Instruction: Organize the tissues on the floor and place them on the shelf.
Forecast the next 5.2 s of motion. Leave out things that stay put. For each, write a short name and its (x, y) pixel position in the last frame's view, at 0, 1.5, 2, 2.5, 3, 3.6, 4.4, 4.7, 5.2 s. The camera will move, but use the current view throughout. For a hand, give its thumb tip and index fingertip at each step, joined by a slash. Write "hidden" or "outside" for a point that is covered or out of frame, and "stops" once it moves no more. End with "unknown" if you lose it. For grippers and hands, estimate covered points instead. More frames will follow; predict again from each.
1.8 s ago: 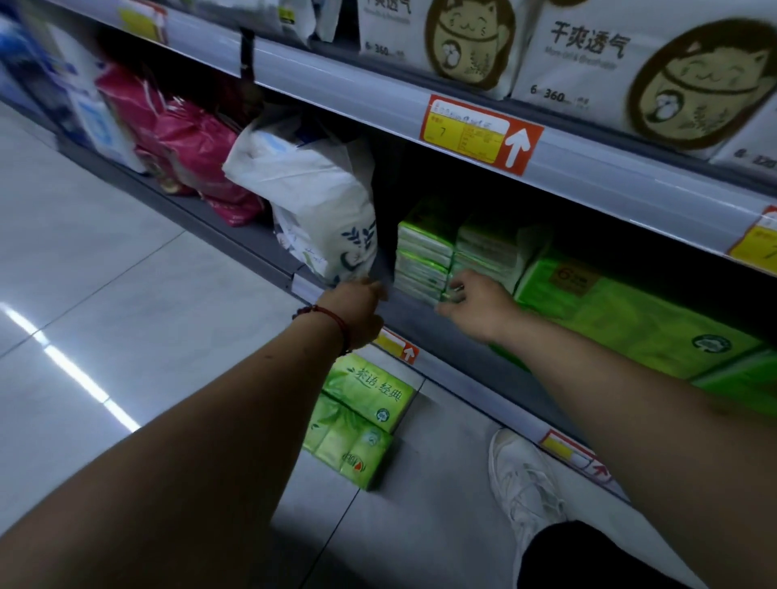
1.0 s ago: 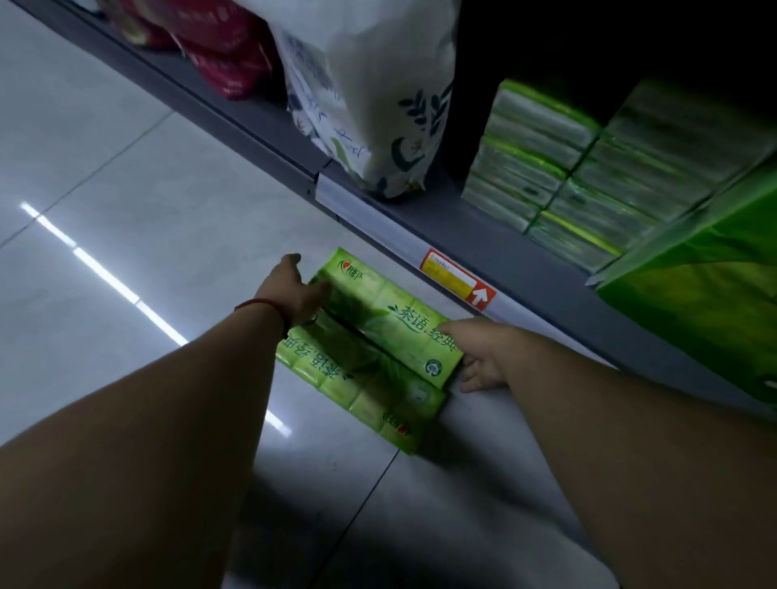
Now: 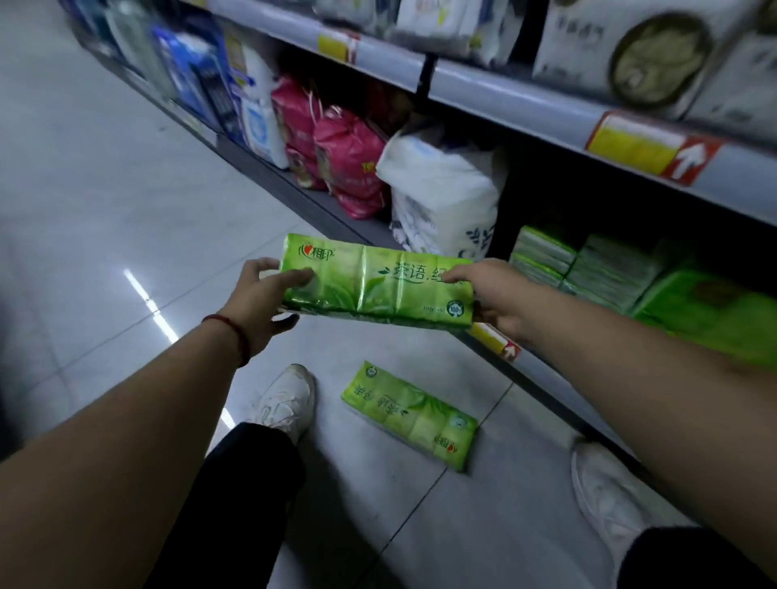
green tissue pack: (376, 283) (530, 246) (484, 208) (506, 253) (508, 258) (549, 236) (555, 223) (559, 220) (560, 228)
left hand: (311, 272)/(289, 266) (407, 250)/(415, 254) (378, 237)/(392, 233) (425, 306)/(432, 317) (452, 290)/(449, 307) (535, 261)/(522, 257) (524, 233)/(513, 226) (532, 246)/(535, 225) (407, 331)/(405, 319)
right hand: (443, 278)/(447, 277) (651, 232)/(660, 205) (631, 196)/(590, 208) (506, 282)/(515, 264) (472, 288)/(476, 301) (543, 242)/(548, 247) (537, 256)/(539, 242) (550, 257)/(553, 235) (477, 364)/(483, 354)

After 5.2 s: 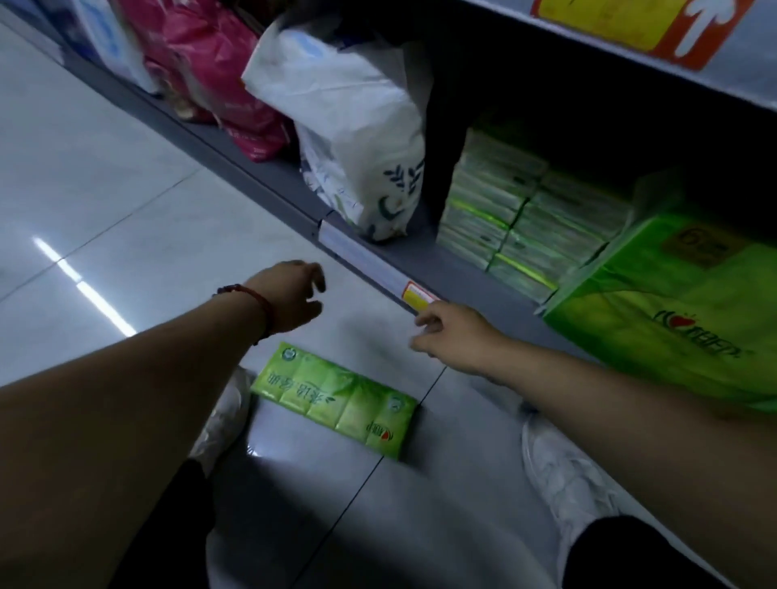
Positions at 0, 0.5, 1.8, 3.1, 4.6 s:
green tissue pack: (335, 398) (332, 399) (325, 287) (205, 43) (541, 272)
left hand: (319, 305)/(317, 289) (307, 356)/(291, 357) unknown
right hand: (406, 343)/(417, 327) (371, 364)/(385, 389) outside (446, 263)/(460, 194) (535, 342)/(531, 330)

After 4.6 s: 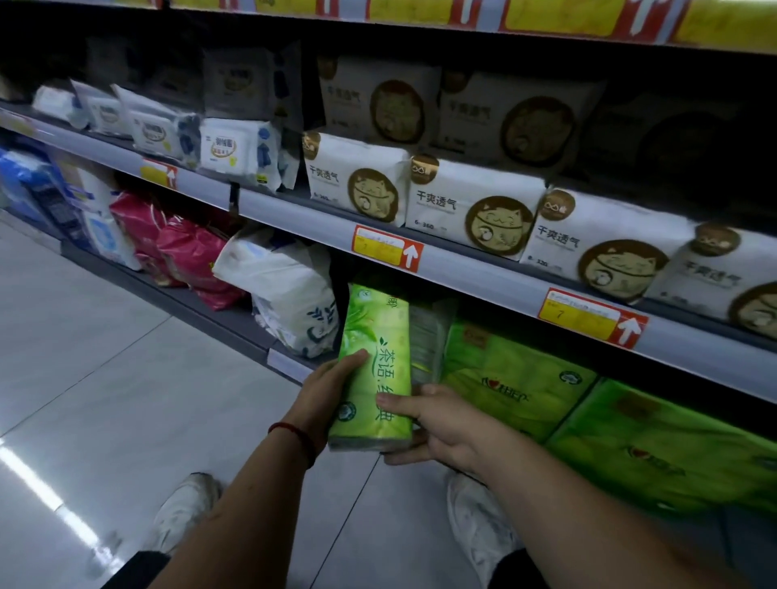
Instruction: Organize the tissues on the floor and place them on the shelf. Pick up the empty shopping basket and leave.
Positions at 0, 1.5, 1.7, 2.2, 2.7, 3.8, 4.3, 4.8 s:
green tissue pack: (375, 367) (414, 308) (423, 303) (433, 302) hidden hidden hidden hidden
left hand: (369, 355)/(376, 364) (408, 311)/(394, 313) (402, 322)/(399, 323) (386, 370)/(375, 336) (605, 457)/(554, 347) unknown
right hand: (372, 404)/(383, 400) (425, 313)/(420, 338) (423, 330)/(424, 325) (438, 377)/(445, 335) (691, 456)/(722, 347) unknown

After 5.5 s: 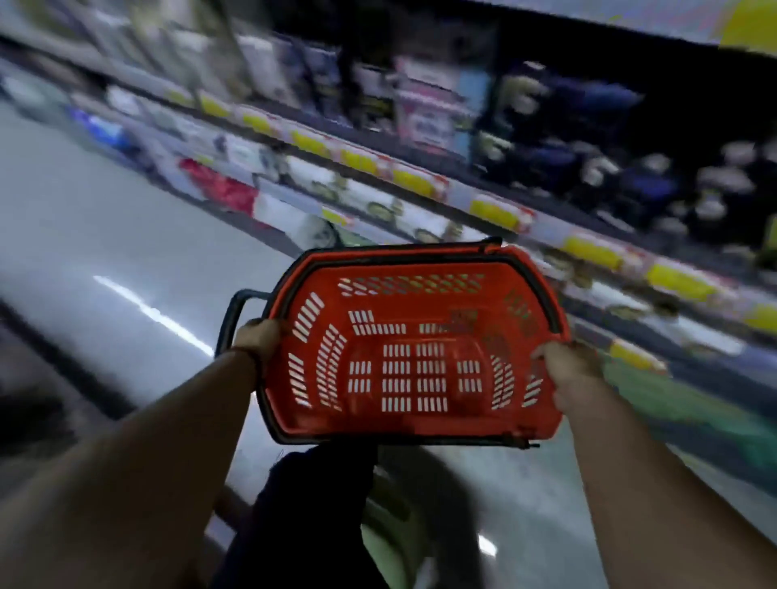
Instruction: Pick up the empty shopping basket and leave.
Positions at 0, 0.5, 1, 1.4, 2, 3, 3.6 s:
red shopping basket: (410, 346) (67, 231) outside outside outside outside outside
left hand: (287, 331)/(286, 329) outside outside outside outside outside outside
right hand: (528, 359)/(534, 358) (123, 143)/(169, 150) outside outside outside outside outside

